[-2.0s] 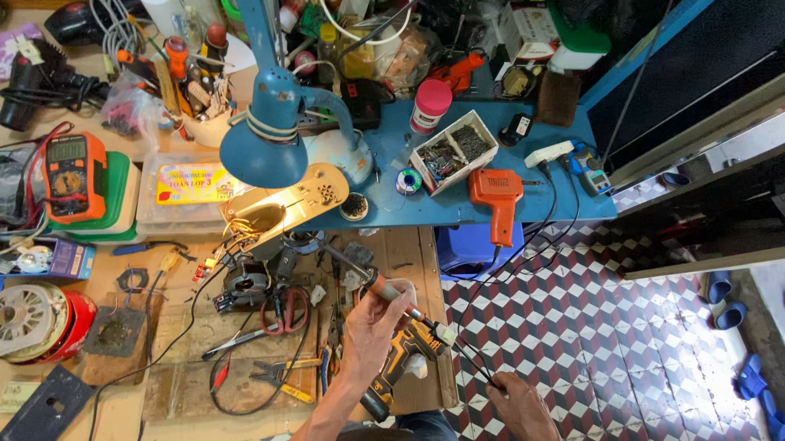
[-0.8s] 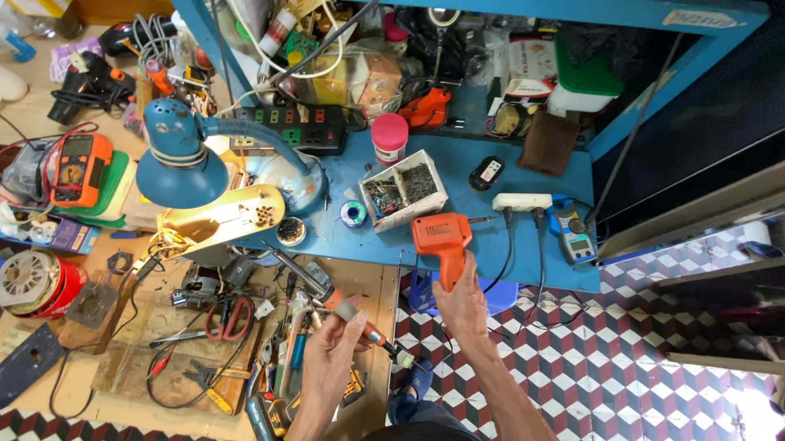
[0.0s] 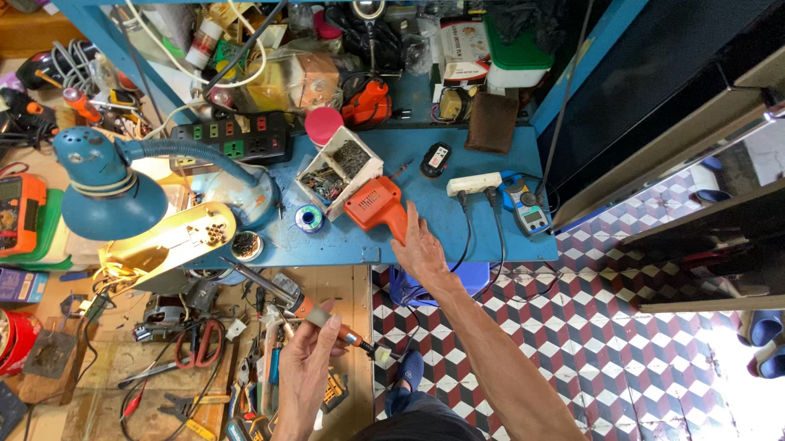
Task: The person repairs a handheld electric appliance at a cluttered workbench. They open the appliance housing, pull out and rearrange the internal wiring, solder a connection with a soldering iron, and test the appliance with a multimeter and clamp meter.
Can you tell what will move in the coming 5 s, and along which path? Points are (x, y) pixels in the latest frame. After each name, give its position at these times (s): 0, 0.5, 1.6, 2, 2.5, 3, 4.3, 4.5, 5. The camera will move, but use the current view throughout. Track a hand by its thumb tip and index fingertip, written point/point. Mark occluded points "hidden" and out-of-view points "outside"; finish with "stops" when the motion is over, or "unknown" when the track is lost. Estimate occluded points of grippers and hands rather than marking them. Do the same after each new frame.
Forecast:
orange and grey soldering iron: (312, 312) (317, 319) (339, 334) (368, 334) (379, 293) (401, 265) (412, 252) (408, 250) (413, 243)
blue clamp meter: (524, 205) (524, 205) (500, 194) (484, 196) (476, 196) (495, 203) (521, 211) (520, 211) (511, 205)
left hand: (333, 323)/(333, 306) (339, 328)/(339, 310) (367, 340)/(366, 333) (397, 335)/(385, 319) (407, 291)/(391, 277) (428, 268)/(421, 256) (432, 260)/(433, 251) (428, 258)/(427, 250) (433, 252)/(433, 244)
right hand: (393, 244)/(413, 201) (534, 208)/(535, 204) (506, 179)/(505, 176) (498, 182)/(482, 183) (480, 178)/(476, 178) (497, 197)/(510, 205) (530, 201)/(535, 206) (525, 194)/(535, 198) (492, 218)/(525, 200)

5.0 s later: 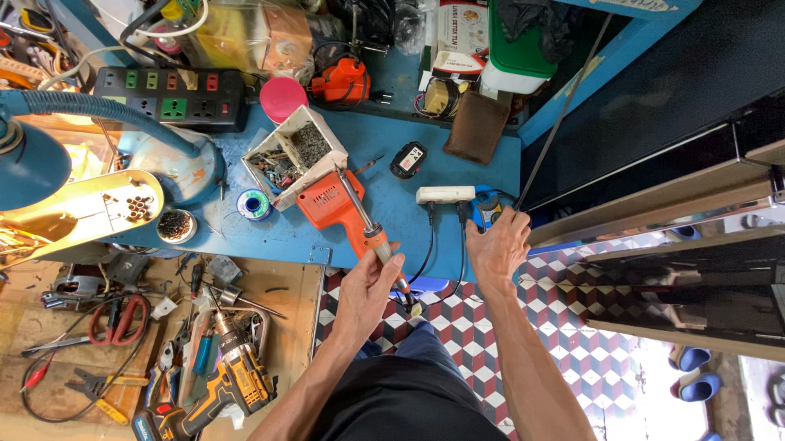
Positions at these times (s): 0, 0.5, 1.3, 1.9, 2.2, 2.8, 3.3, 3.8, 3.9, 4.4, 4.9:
orange and grey soldering iron: (379, 245) (380, 245) (402, 243) (469, 187) (478, 190) (432, 163) (273, 263) (180, 376) (159, 418) outside (127, 436)
blue clamp meter: (491, 214) (494, 212) (505, 215) (505, 213) (505, 213) (484, 238) (377, 269) stops
yellow and black cordless drill: (217, 392) (217, 392) (217, 392) (217, 392) (217, 392) (217, 392) (217, 392) (217, 392) (217, 392) (156, 388) (263, 334)
left hand: (399, 259)/(400, 248) (401, 261)/(401, 248) (420, 259)/(420, 249) (484, 206)/(464, 204) (478, 205)/(467, 203) (442, 180)/(426, 180) (290, 267)/(290, 258) (195, 376)/(201, 368) (173, 418)/(189, 405) outside outside/(159, 424)
right hand: (468, 224)/(506, 211) (484, 226)/(510, 213) (513, 234)/(522, 213) (508, 238)/(511, 212) (508, 236)/(511, 210) (473, 254)/(500, 234) (377, 270)/(380, 243) (294, 395)/(284, 371) (286, 417)/(277, 397) (241, 346)/(250, 341) (334, 288)/(328, 286)

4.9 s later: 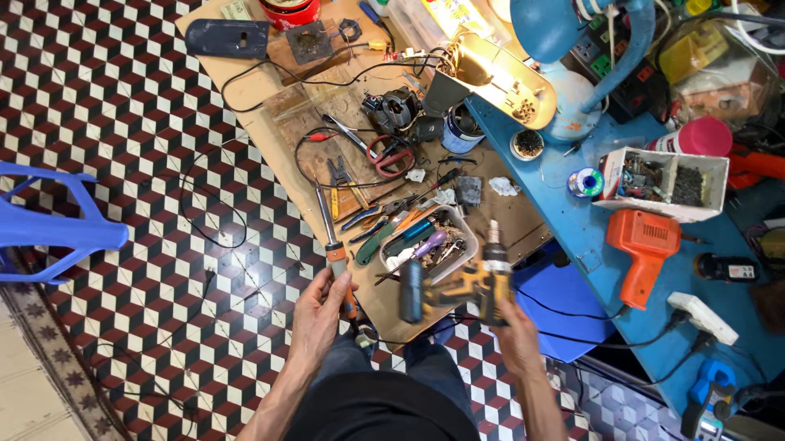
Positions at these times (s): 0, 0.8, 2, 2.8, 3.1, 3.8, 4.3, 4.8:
orange and grey soldering iron: (337, 258) (349, 279) (344, 284) (321, 273) (332, 273) (398, 252) stops
yellow and black cordless drill: (464, 290) (503, 249) (507, 238) stops
purple-handled screwdriver: (423, 249) (423, 249) (423, 249) (400, 275) (450, 244) (443, 246) (458, 241) (475, 235)
crumpled white cloth: (399, 260) (399, 260) (399, 260) (398, 278) (446, 239) (439, 238) (443, 244) (452, 252)
left hand: (344, 277)/(351, 269) (352, 315)/(351, 306) (358, 313)/(357, 302) (339, 295)/(343, 289) (352, 294)/(356, 289) (411, 263)/(408, 268) (401, 262)/(398, 265) (397, 273)/(398, 282)
right hand: (504, 301)/(492, 292) (545, 240)/(535, 235) (440, 279)/(439, 261) (402, 291)/(409, 283) (451, 257)/(459, 252) (449, 261)/(451, 244) (461, 260)/(465, 243) (482, 274)/(492, 254)

